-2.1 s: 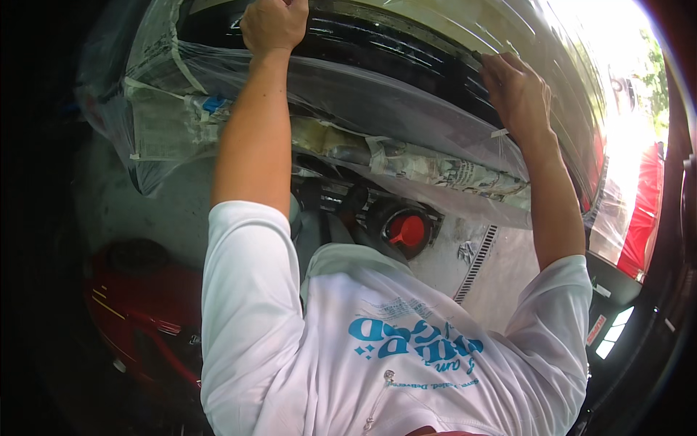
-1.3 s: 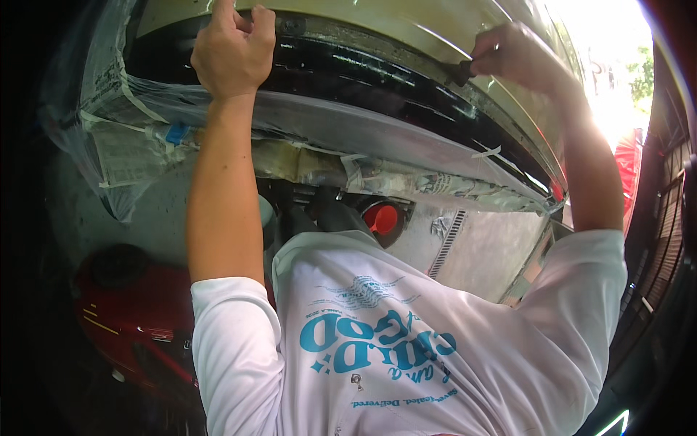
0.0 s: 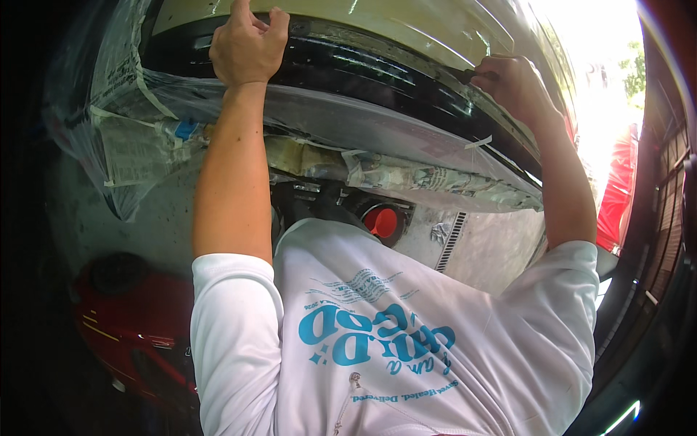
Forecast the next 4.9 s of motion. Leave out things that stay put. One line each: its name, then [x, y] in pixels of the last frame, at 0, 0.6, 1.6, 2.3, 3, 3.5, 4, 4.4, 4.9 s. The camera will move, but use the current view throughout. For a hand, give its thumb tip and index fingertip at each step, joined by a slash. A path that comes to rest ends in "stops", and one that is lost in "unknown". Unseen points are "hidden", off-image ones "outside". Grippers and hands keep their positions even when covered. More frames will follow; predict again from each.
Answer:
metal putty scraper: [472, 75] [464, 73] [460, 71] [470, 84] [468, 85] [485, 90] [477, 94] [463, 87] [471, 89]
right hand: [477, 80]/[481, 74] [471, 72]/[476, 71] [467, 67]/[471, 63] [475, 90]/[481, 85] [471, 92]/[478, 90] [487, 88]/[491, 77] [476, 105]/[478, 92] [460, 96]/[466, 83] [463, 96]/[471, 87]

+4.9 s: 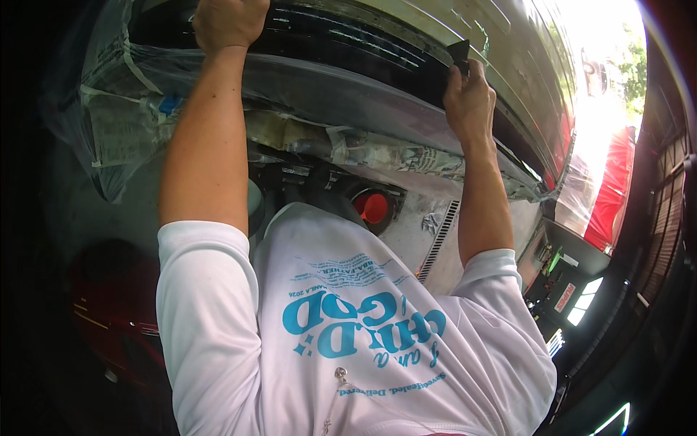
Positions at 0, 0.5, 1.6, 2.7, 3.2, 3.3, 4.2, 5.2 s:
metal putty scraper: [463, 63] [474, 72] [486, 88] [445, 53] [456, 64] [449, 55] [444, 54] [489, 89]
right hand: [454, 70]/[464, 62] [464, 78]/[474, 74] [473, 85]/[483, 84] [439, 59]/[450, 54] [445, 68]/[458, 64] [440, 64]/[453, 59] [439, 64]/[451, 58] [480, 91]/[488, 87]

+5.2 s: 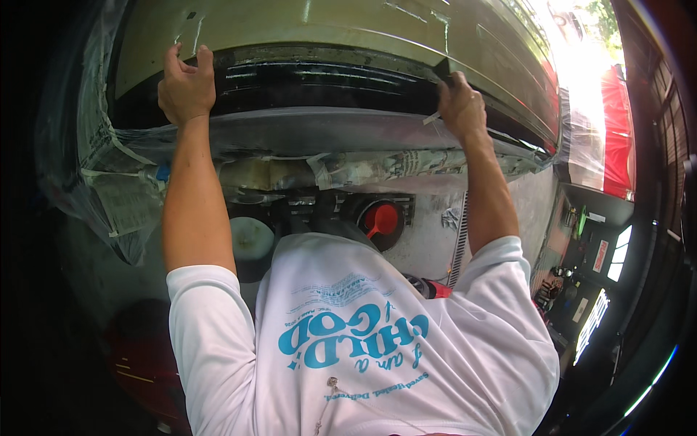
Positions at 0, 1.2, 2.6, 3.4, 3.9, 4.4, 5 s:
metal putty scraper: [446, 76] [475, 91] [440, 174] [395, 195] [417, 162] [434, 111] [412, 61]
left hand: [205, 47]/[183, 47] [196, 50]/[175, 49] [430, 171]/[424, 172] [130, 261]/[141, 256] [143, 269]/[127, 292] [215, 41]/[192, 30] [220, 43]/[199, 28]
right hand: [437, 81]/[446, 74] [468, 95]/[476, 91] [447, 184]/[431, 195] [401, 199]/[390, 208] [423, 171]/[407, 147] [437, 131]/[442, 113] [420, 60]/[416, 63]

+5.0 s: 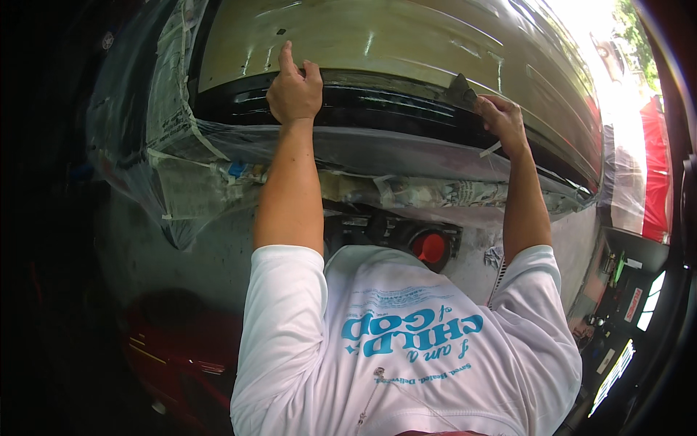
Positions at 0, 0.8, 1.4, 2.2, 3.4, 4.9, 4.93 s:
metal putty scraper: [472, 99] [460, 94] [450, 95] [447, 88] [448, 86] [443, 88] [441, 86]
left hand: [308, 62]/[288, 44] [305, 62]/[283, 43] [305, 62]/[281, 44] [318, 63]/[280, 37] [316, 62]/[274, 38] stops
right hand: [479, 99]/[475, 101] [461, 104]/[466, 90] [457, 109]/[458, 90] [449, 86]/[453, 82] [455, 90]/[458, 82] [450, 88]/[453, 80] [449, 87]/[452, 78]

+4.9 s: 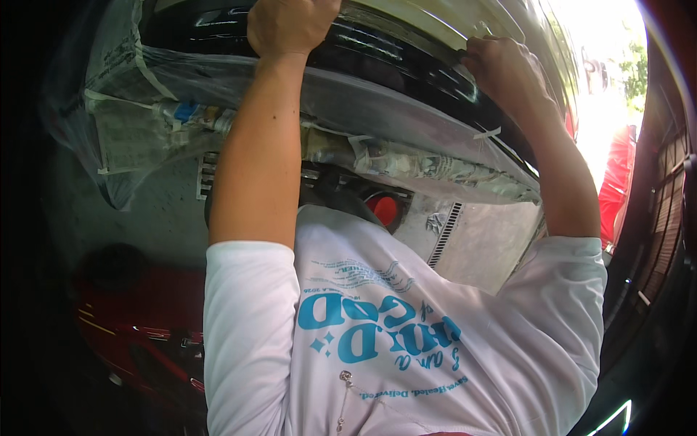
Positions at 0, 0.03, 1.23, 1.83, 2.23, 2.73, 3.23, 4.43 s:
metal putty scraper: [464, 56] [461, 53] [468, 52] [481, 52] [465, 65] [465, 61] [460, 56] [447, 46]
right hand: [472, 59]/[478, 51] [471, 57]/[477, 49] [474, 52]/[480, 45] [487, 63]/[494, 51] [465, 80]/[474, 59] [462, 74]/[470, 55] [461, 70]/[467, 49] [441, 54]/[452, 40]

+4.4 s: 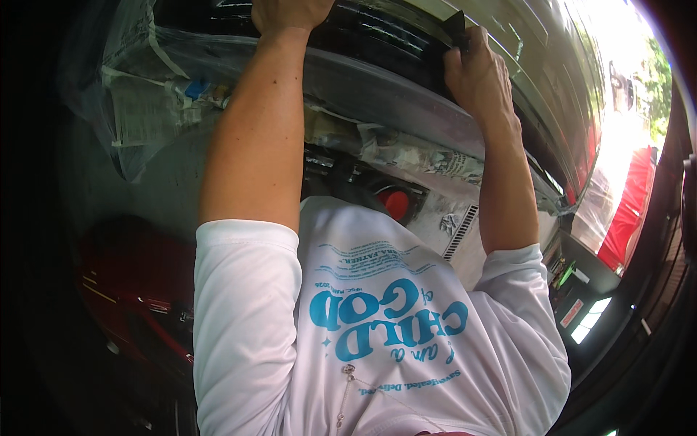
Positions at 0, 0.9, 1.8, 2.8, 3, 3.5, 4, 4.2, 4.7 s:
metal putty scraper: [460, 38] [456, 28] [506, 66] [452, 141] [407, 139] [260, 211] [322, 170] [387, 133] [487, 64]
left hand: outside outside outside [421, 117]/[419, 114] [374, 117]/[373, 117] [201, 173]/[207, 177] [178, 238]/[176, 251] [167, 161]/[146, 171] outside
right hand: [453, 46]/[465, 32] [449, 39]/[461, 35] [493, 65]/[507, 63] [456, 151]/[446, 144] [414, 151]/[405, 141] [276, 225]/[277, 201] [337, 194]/[328, 156] [394, 158]/[396, 127] [491, 74]/[493, 65]

